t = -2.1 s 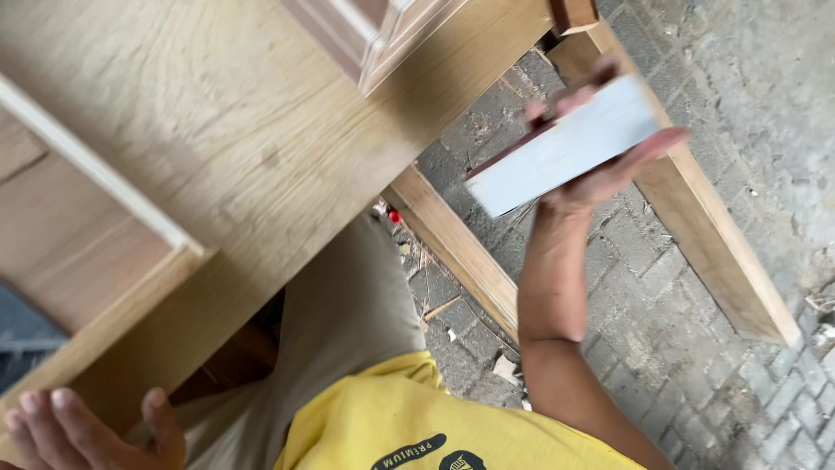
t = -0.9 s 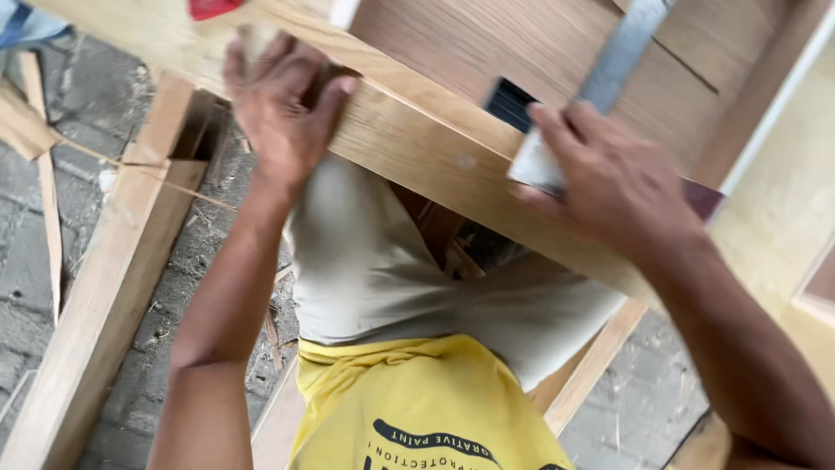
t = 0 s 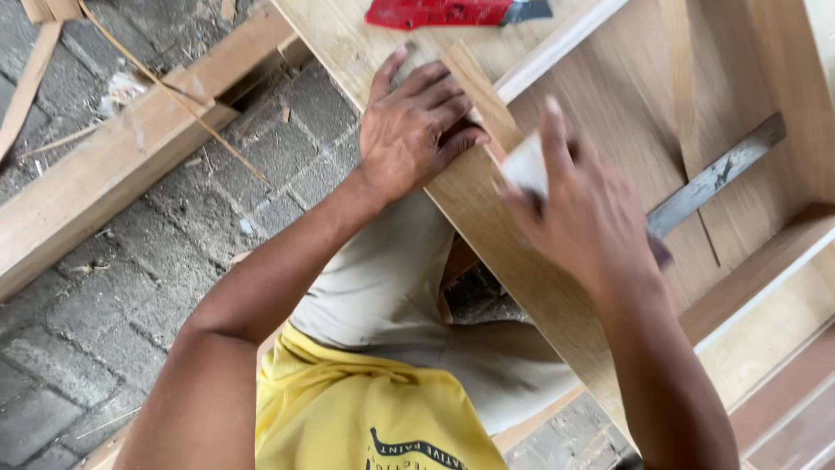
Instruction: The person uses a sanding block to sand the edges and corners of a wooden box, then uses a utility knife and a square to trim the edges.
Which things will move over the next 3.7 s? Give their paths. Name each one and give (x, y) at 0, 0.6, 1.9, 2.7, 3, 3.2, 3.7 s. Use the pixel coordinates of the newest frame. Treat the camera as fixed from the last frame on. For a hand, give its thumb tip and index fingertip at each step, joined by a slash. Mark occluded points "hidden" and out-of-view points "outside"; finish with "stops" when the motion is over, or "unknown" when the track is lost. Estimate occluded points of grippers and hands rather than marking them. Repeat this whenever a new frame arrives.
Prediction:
white and maroon sanding block: (581, 206) (582, 221) (777, 390) (664, 301) (499, 169) (497, 197) (525, 196)
left hand: (490, 135)/(464, 109) (427, 144)/(403, 140) (405, 132)/(410, 111) (414, 142)/(377, 144) (398, 138)/(391, 131) (398, 134)/(383, 123) (415, 138)/(397, 120)
right hand: (504, 186)/(553, 98) (486, 211)/(525, 174) (672, 360)/(724, 305) (578, 284)/(605, 229) (407, 175)/(422, 97) (417, 193)/(431, 122) (443, 194)/(459, 118)

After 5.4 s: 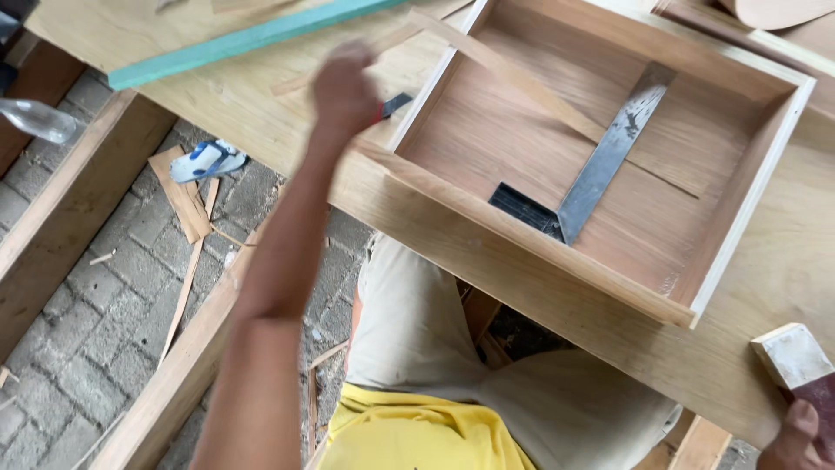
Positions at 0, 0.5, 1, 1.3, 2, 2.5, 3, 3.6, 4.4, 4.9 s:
white and maroon sanding block: (809, 379) (814, 400) stops
red utility knife: (378, 112) (253, 146) (654, 393) outside (685, 466) (719, 425) (693, 404) (686, 409) (773, 397) (768, 347)
metal try square with black handle: (603, 170) (603, 170) (603, 170) (579, 195) (587, 173) (612, 204) (644, 303) (639, 311) (640, 317) (646, 318)
left hand: (359, 84)/(375, 63) (237, 170)/(240, 181) (478, 298)/(493, 305) (514, 222)/(533, 195) (506, 191)/(549, 171) (535, 280)/(554, 240) (670, 324)/(688, 258) (662, 322)/(693, 262) stops
right hand: (806, 399)/(797, 396) (518, 358)/(522, 334) (592, 375)/(586, 365) outside (627, 433)/(628, 428) (652, 385)/(627, 364) (629, 359)/(620, 352) (623, 377)/(617, 371) (694, 426)/(744, 400) (706, 409)/(747, 378)

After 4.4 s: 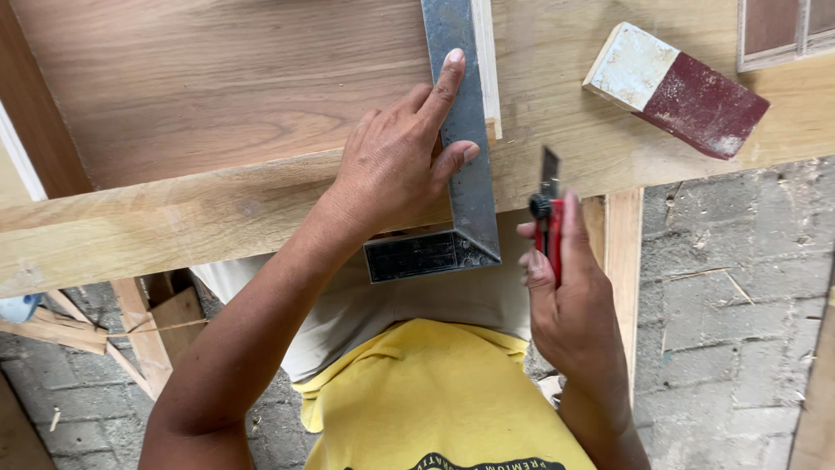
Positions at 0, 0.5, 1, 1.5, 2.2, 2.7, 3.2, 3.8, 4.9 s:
red utility knife: (548, 225) (520, 195) (505, 183) (503, 183) (510, 177) (500, 183) (541, 205) (494, 184) (491, 180)
right hand: (534, 256)/(571, 189) (528, 241)/(549, 180) (519, 240)/(525, 183) (515, 240)/(518, 184) (522, 233)/(528, 178) (511, 239)/(515, 181) (553, 266)/(565, 217) (509, 242)/(509, 184) (510, 242)/(507, 182)

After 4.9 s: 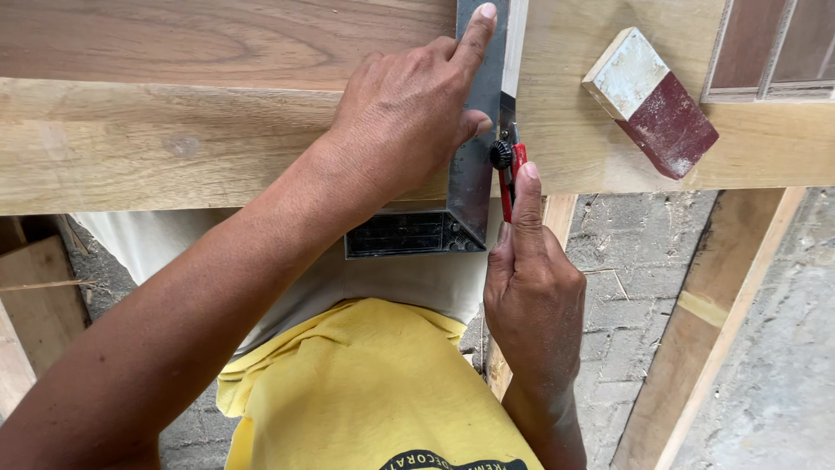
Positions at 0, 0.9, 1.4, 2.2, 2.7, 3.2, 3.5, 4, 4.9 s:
red utility knife: (510, 167) (541, 188) (516, 200) (511, 183) (502, 179) (568, 134) (508, 111) (512, 101) (637, 154)
metal try square with black handle: (475, 131) (303, 125) (313, 123) (325, 134) (328, 140) (330, 136) (320, 138) (312, 96) (313, 114)
left hand: (482, 123)/(485, 9) (284, 66)/(262, 77) (301, 81)/(270, 64) (319, 81)/(276, 103) (319, 83)/(284, 96) (321, 85)/(287, 93) (311, 88)/(275, 58) (307, 88)/outside (304, 94)/outside
right hand: (514, 236)/(532, 173) (540, 211)/(575, 153) (517, 221)/(539, 169) (508, 205)/(537, 153) (503, 220)/(523, 167) (506, 162)/(530, 144) (479, 131)/(490, 128) (491, 111)/(493, 124) (576, 146)/(580, 160)

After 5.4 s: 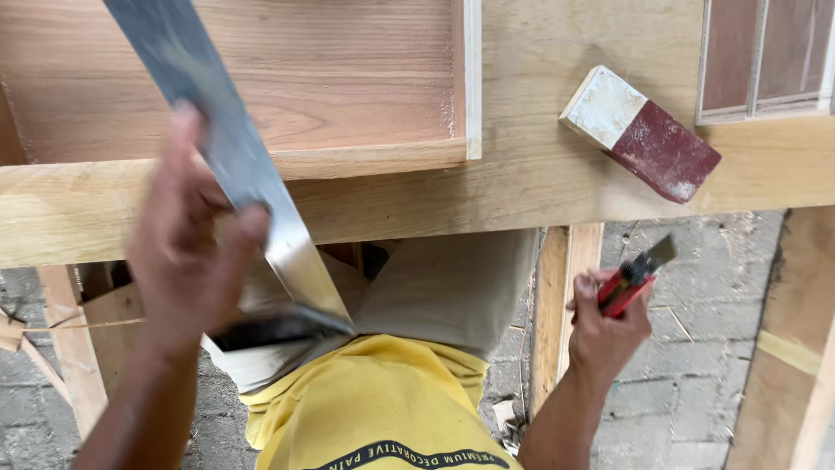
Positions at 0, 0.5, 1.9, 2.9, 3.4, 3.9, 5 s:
red utility knife: (626, 283) (594, 334) (610, 299) (641, 269) (636, 245) (646, 311) (579, 114)
metal try square with black handle: (241, 170) (611, 214) (592, 231) (679, 205) (671, 175) (597, 246) (456, 116)
shallow wooden drawer box: (248, 72) (248, 72) outside (224, 123) (224, 123) (224, 123) (283, 213)
left hand: (259, 207)/(182, 126) (534, 293)/(571, 266) (173, 104)/(125, 176) (239, 44)/(200, 28) outside (0, 83)/outside (301, 17)/outside
right hand: (585, 276)/(594, 277) (513, 327)/(550, 323) (529, 289)/(565, 284) (586, 268)/(568, 273) (555, 273)/(555, 284) (571, 306)/(585, 303) (483, 160)/(493, 153)

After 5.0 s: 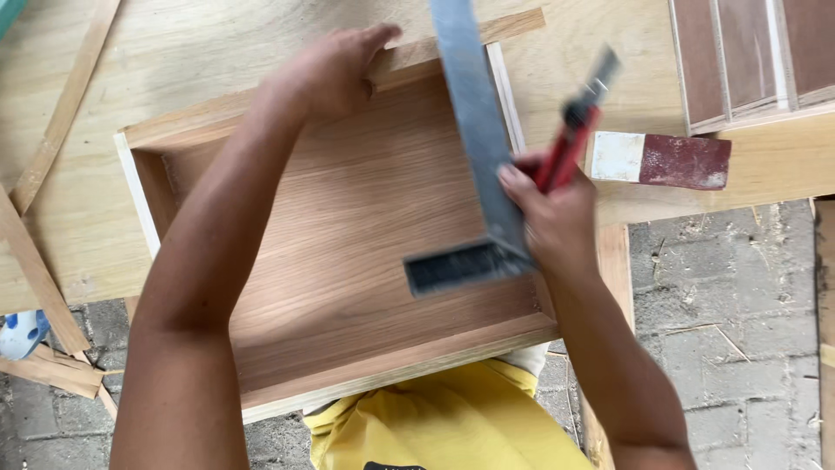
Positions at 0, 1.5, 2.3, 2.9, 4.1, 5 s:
red utility knife: (574, 131) (528, 185) (540, 129) (541, 131) (545, 129) (575, 135)
metal try square with black handle: (480, 144) (484, 99) (502, 56) (503, 71) (505, 68) (501, 51)
left hand: (359, 88)/(396, 35) (461, 93)/(458, 70) (461, 142)/(496, 87) (465, 142)/(497, 86) (472, 147)/(498, 85) (454, 140)/(497, 82)
right hand: (504, 174)/(512, 169) (475, 186)/(488, 195) (494, 121)/(501, 138) (495, 121)/(501, 137) (497, 121)/(503, 137) (575, 184)/(596, 134)

